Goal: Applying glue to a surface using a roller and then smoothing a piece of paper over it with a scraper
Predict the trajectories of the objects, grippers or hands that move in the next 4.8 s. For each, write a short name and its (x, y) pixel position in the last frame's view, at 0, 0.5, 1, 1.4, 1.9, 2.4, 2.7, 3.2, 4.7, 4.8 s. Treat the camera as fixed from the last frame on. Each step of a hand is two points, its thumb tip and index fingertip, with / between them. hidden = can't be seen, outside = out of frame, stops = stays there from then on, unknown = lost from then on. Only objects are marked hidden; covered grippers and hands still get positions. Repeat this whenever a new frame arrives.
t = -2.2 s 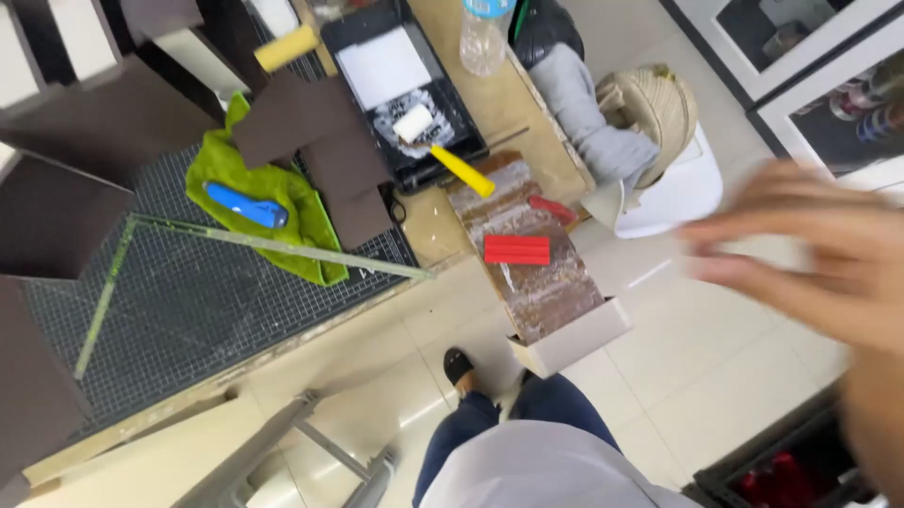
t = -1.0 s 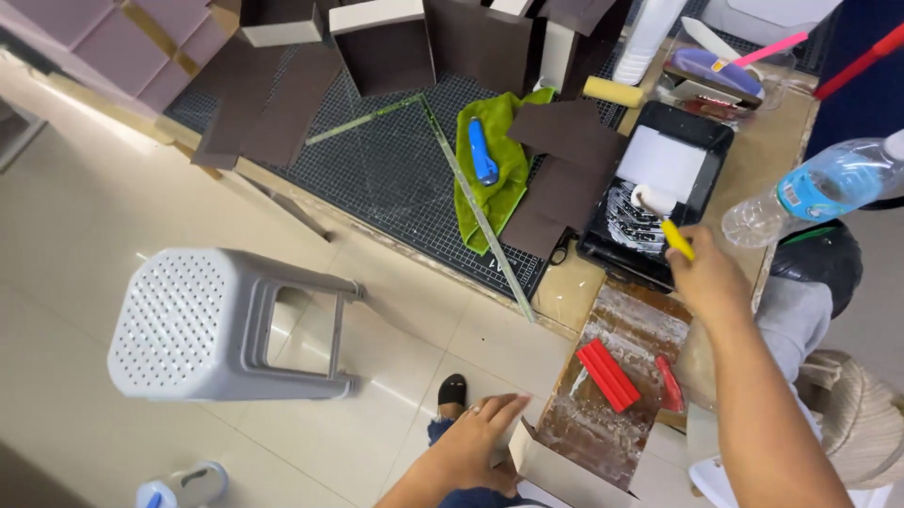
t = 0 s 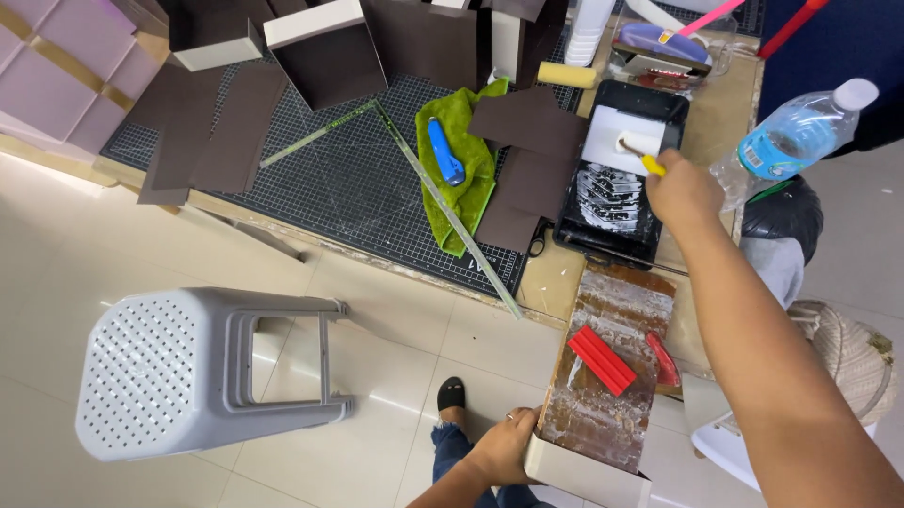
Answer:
yellow-handled glue roller: (643, 155) (634, 209) (628, 210) (633, 209) (634, 192) (632, 208) (636, 159) (623, 206) (623, 499) outside
right hand: (657, 177)/(659, 166) (645, 223)/(645, 211) (639, 225)/(637, 211) (649, 221)/(648, 217) (648, 218)/(644, 208) (648, 231)/(641, 223) (647, 176)/(647, 173) (630, 232)/(634, 214) outside/(667, 503) outside

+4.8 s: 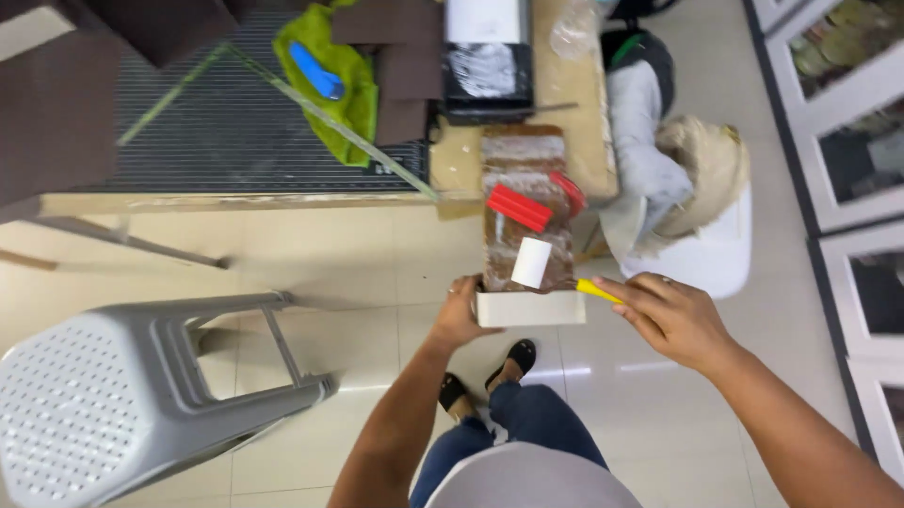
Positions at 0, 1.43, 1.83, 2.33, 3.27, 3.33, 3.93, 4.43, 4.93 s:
yellow-handled glue roller: (562, 279) (559, 319) (552, 319) (546, 319) (586, 323) (600, 321) (541, 338) (547, 337) (533, 325)
right hand: (620, 303)/(600, 282) (601, 329)/(583, 318) (592, 327)/(573, 315) (587, 330)/(571, 319) (632, 336)/(618, 324) (651, 337)/(637, 324) (586, 348)/(570, 336) (585, 345)/(569, 333) (575, 341)/(561, 330)

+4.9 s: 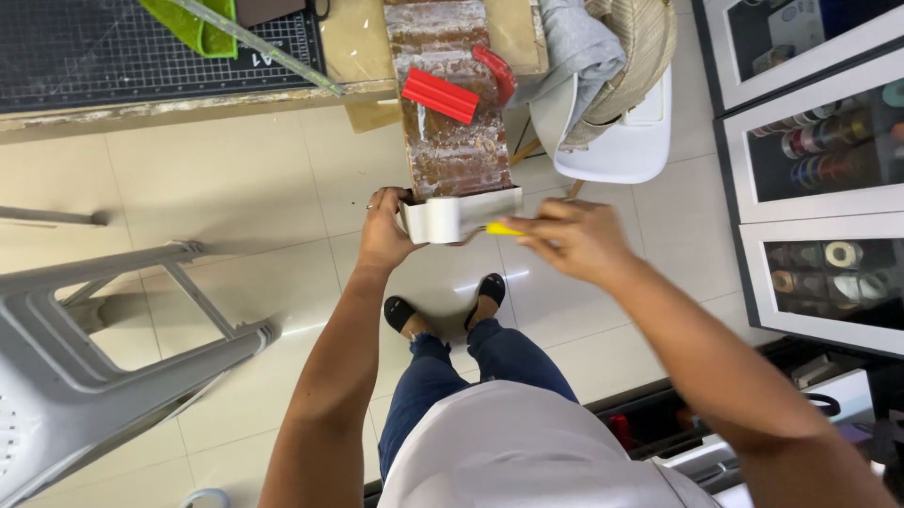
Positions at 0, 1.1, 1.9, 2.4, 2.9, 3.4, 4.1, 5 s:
yellow-handled glue roller: (472, 227) (546, 224) outside outside stops
long dark brown paper strip: hidden hidden outside outside outside outside outside (196, 368)
left hand: (431, 243)/(409, 201) (436, 240)/(406, 203) (384, 275)/(332, 228) outside outside outside unknown
right hand: (518, 237)/(502, 227) (596, 227)/(583, 220) outside outside outside outside outside (332, 403)/(325, 379)

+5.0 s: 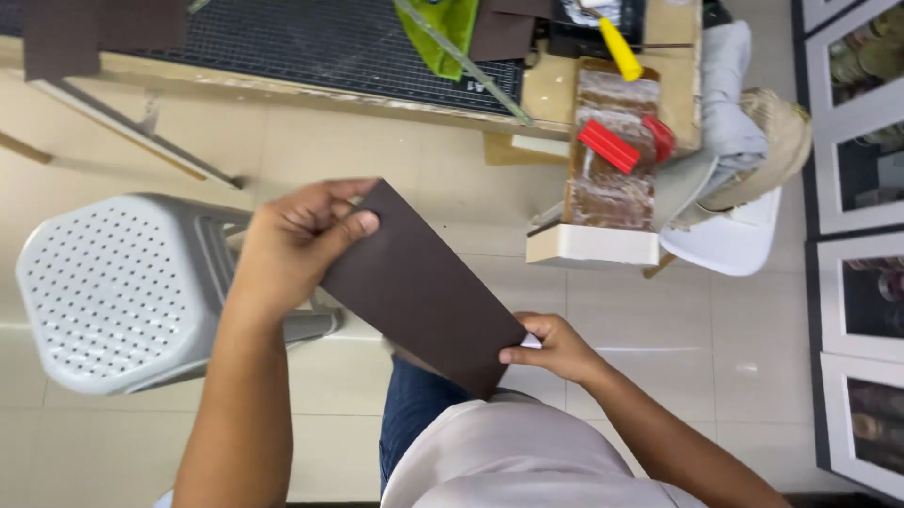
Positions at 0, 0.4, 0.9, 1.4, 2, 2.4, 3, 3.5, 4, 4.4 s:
long dark brown paper strip: (421, 289) (537, 353) (686, 314) (659, 247) (642, 234) (637, 233) (633, 233) (628, 234) (613, 231) (614, 233)
left hand: (387, 231)/(388, 205) (589, 346)/(602, 333) (660, 299)/(656, 281) (586, 243)/(577, 217) (561, 230)/(541, 209) (561, 228)/(540, 206) (559, 229)/(533, 207) (570, 230)/(530, 222) (573, 251)/(534, 240) (573, 252)/(532, 232)
right hand: (498, 358)/(492, 337) (577, 402)/(574, 402) (664, 361)/(676, 317) (717, 262)/(720, 269) (697, 243)/(704, 246) (691, 241)/(696, 246) (682, 242)/(688, 246) (680, 248)/(682, 258) (657, 251)/(659, 265) (658, 253)/(658, 266)

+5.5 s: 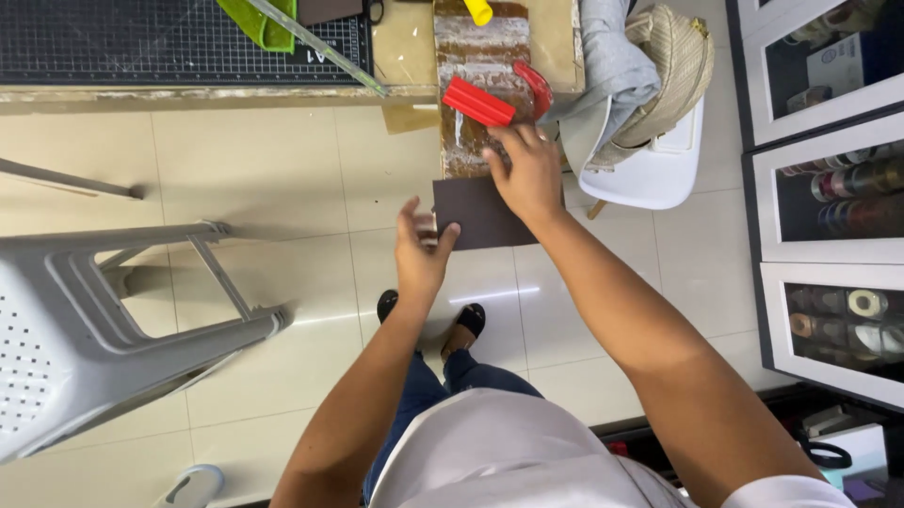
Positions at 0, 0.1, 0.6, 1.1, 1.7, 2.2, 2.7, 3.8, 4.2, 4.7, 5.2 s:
long dark brown paper strip: (487, 214) (488, 213) (479, 218) (500, 194) (519, 198) (500, 200) (499, 204) (494, 201) (492, 201) (505, 197) (510, 197)
red rectangular scraper: (477, 103) (473, 100) (465, 145) (457, 213) (451, 200) (453, 234) (450, 243) (540, 190) (537, 186) (458, 220) (445, 215)
left hand: (457, 231)/(426, 205) (453, 225)/(434, 220) (443, 220)/(441, 219) (424, 207)/(441, 216) (416, 205)/(441, 215) (413, 204)/(442, 213) (413, 203)/(442, 213) (425, 210)/(440, 215) (425, 209)/(441, 215) (435, 216)/(439, 217) (419, 205)/(441, 216)
right hand: (486, 155)/(489, 133) (472, 124)/(479, 92) (467, 156)/(460, 132) (465, 216)/(452, 201) (461, 210)/(449, 196) (463, 229)/(450, 218) (462, 237)/(454, 227) (523, 206)/(539, 187) (521, 203)/(537, 183) (479, 223)/(470, 207) (464, 214)/(451, 203)

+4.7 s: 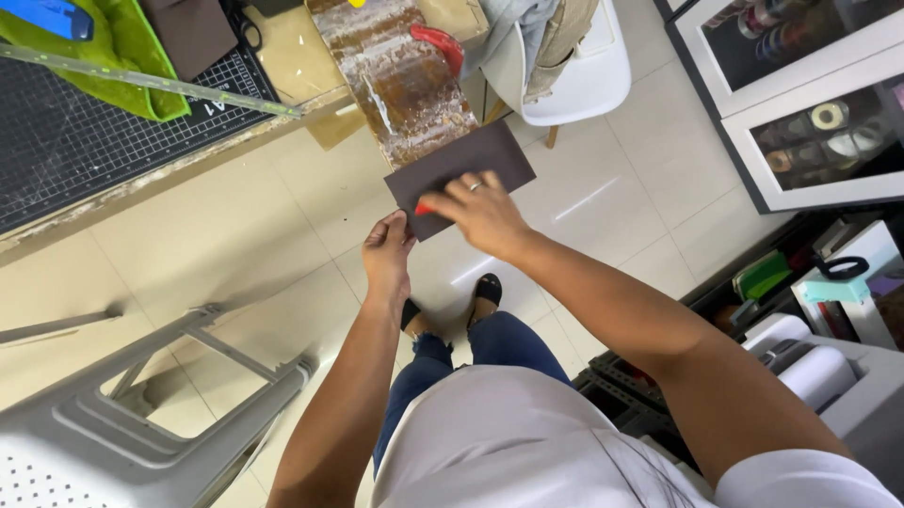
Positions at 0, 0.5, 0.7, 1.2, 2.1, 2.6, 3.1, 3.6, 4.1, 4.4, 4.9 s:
long dark brown paper strip: (459, 167) (464, 165) (463, 160) (457, 168) (477, 165) (487, 163) (467, 164) (445, 183) (446, 180) (450, 176) (461, 177)
red rectangular scraper: (425, 207) (410, 209) (408, 207) (422, 216) (408, 203) (395, 172) (414, 180) (484, 144) (462, 173) (509, 159) (562, 163)
left hand: (402, 214)/(406, 213) (381, 211)/(407, 211) (379, 212)/(407, 211) (378, 213)/(406, 213) (375, 215)/(406, 211) (374, 215)/(407, 211) (383, 211)/(410, 209) (382, 210)/(409, 210) (386, 207)/(410, 208) (389, 205)/(410, 208) (408, 207)/(388, 201)
right hand: (446, 203)/(430, 192) (428, 201)/(410, 196) (431, 203)/(411, 199) (442, 207)/(421, 204) (430, 201)/(413, 198) (420, 183)/(398, 168) (436, 194)/(430, 165) (482, 168)/(487, 136) (465, 197)/(467, 172) (500, 181)/(507, 158) (553, 183)/(566, 156)

